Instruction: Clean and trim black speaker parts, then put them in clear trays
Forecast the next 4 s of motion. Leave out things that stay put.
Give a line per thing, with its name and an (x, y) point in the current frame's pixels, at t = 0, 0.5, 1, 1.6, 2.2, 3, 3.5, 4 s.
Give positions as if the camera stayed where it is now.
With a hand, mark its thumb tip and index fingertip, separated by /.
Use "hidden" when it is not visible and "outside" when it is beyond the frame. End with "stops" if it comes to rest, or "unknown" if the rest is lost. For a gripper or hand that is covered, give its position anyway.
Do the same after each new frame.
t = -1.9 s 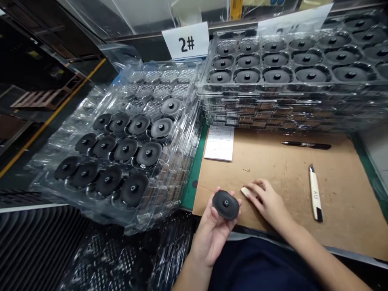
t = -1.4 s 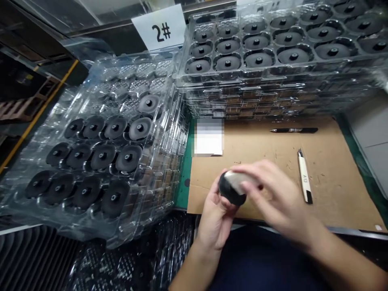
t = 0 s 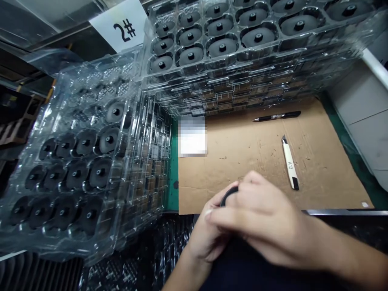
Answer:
black oval speaker part: (229, 196) (231, 201) (224, 187) (228, 212) (222, 215) (230, 203) (225, 204) (222, 205)
cream wedge-shaped sponge: (209, 213) (248, 167) (249, 178) (234, 203) (231, 177) (230, 195) (223, 190) (206, 188)
left hand: (238, 216)/(239, 192) (222, 210)/(231, 178) (214, 197)/(218, 172) (218, 232)/(223, 186) (208, 227)/(226, 191) (217, 215)/(224, 182) unknown
right hand: (236, 217)/(217, 210) (248, 170)/(239, 165) (250, 188)/(239, 173) (245, 209)/(231, 199) (242, 181)/(227, 178) (255, 204)/(239, 190) (236, 195)/(219, 189) (231, 193)/(212, 189)

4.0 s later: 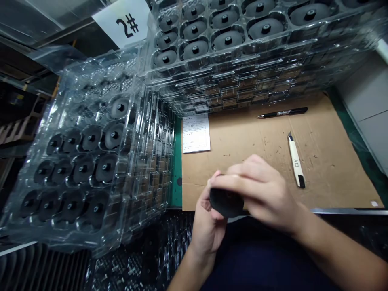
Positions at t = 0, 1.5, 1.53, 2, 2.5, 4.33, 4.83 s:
black oval speaker part: (227, 200) (230, 198) (229, 198) (229, 190) (222, 185) hidden (222, 198)
cream wedge-shaped sponge: (212, 181) (234, 172) (239, 167) (256, 170) (210, 197) (210, 206) (246, 182)
left hand: (222, 204)/(218, 175) (214, 205)/(229, 174) (214, 205)/(229, 174) (218, 199)/(224, 170) (221, 203)/(218, 170) unknown
right hand: (237, 187)/(218, 183) (247, 175)/(229, 175) (251, 169)/(234, 168) (258, 175)/(249, 163) (232, 214)/(213, 201) (233, 208)/(212, 208) (250, 182)/(240, 178)

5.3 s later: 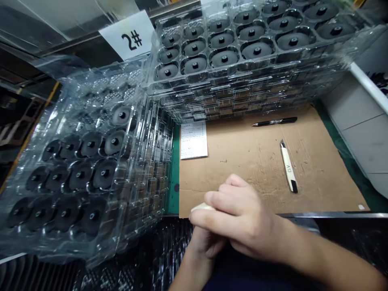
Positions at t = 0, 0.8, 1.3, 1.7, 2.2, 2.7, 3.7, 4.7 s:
black oval speaker part: (219, 201) (219, 196) (223, 201) (227, 206) (225, 210) (225, 209) (224, 206) (213, 188)
cream wedge-shaped sponge: (201, 209) (241, 177) (233, 180) (224, 184) (255, 181) (212, 199) (237, 182) (236, 183)
cream and black utility knife: (289, 167) (289, 167) (289, 167) (289, 167) (289, 167) (289, 167) (289, 167) (259, 188)
left hand: (214, 204)/(225, 197) (206, 208)/(213, 179) (214, 199)/(213, 183) (212, 205)/(224, 184) (210, 213)/(226, 186) unknown
right hand: (220, 207)/(207, 207) (243, 180)/(235, 172) (219, 205)/(204, 194) (233, 191)/(218, 189) (256, 183)/(249, 177) (232, 199)/(215, 195) (242, 186)/(232, 177) (257, 195)/(246, 175)

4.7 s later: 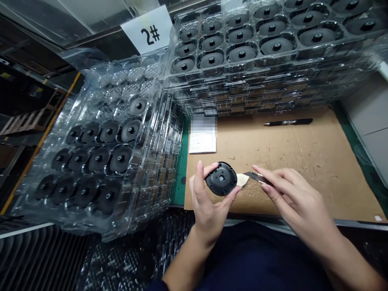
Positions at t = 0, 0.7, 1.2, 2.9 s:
black oval speaker part: (221, 179) (220, 178) (220, 177) outside
cream and black utility knife: (268, 183) (258, 186) (266, 192) outside
left hand: (236, 191)/(199, 165) (235, 189)/(201, 167) (235, 189)/(201, 167) outside/(271, 228)
right hand: (265, 190)/(255, 169) (258, 193)/(249, 179) (265, 197)/(253, 181) outside

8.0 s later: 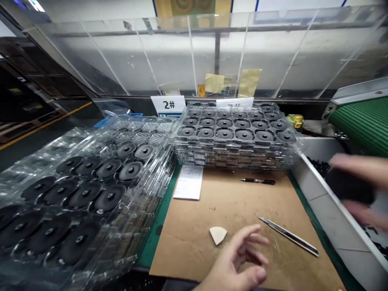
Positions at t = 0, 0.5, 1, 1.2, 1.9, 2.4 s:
cream wedge-shaped sponge: (218, 235) (218, 235) (208, 249) (211, 236) (203, 241) hidden
black oval speaker part: (342, 226) (223, 273) (183, 253) (194, 250) (216, 245) (227, 278)
left hand: outside/(264, 239) (216, 290)/(222, 245) (170, 263)/(182, 236) (186, 261)/(193, 231) (215, 274)/(217, 233) (229, 282)/(230, 254)

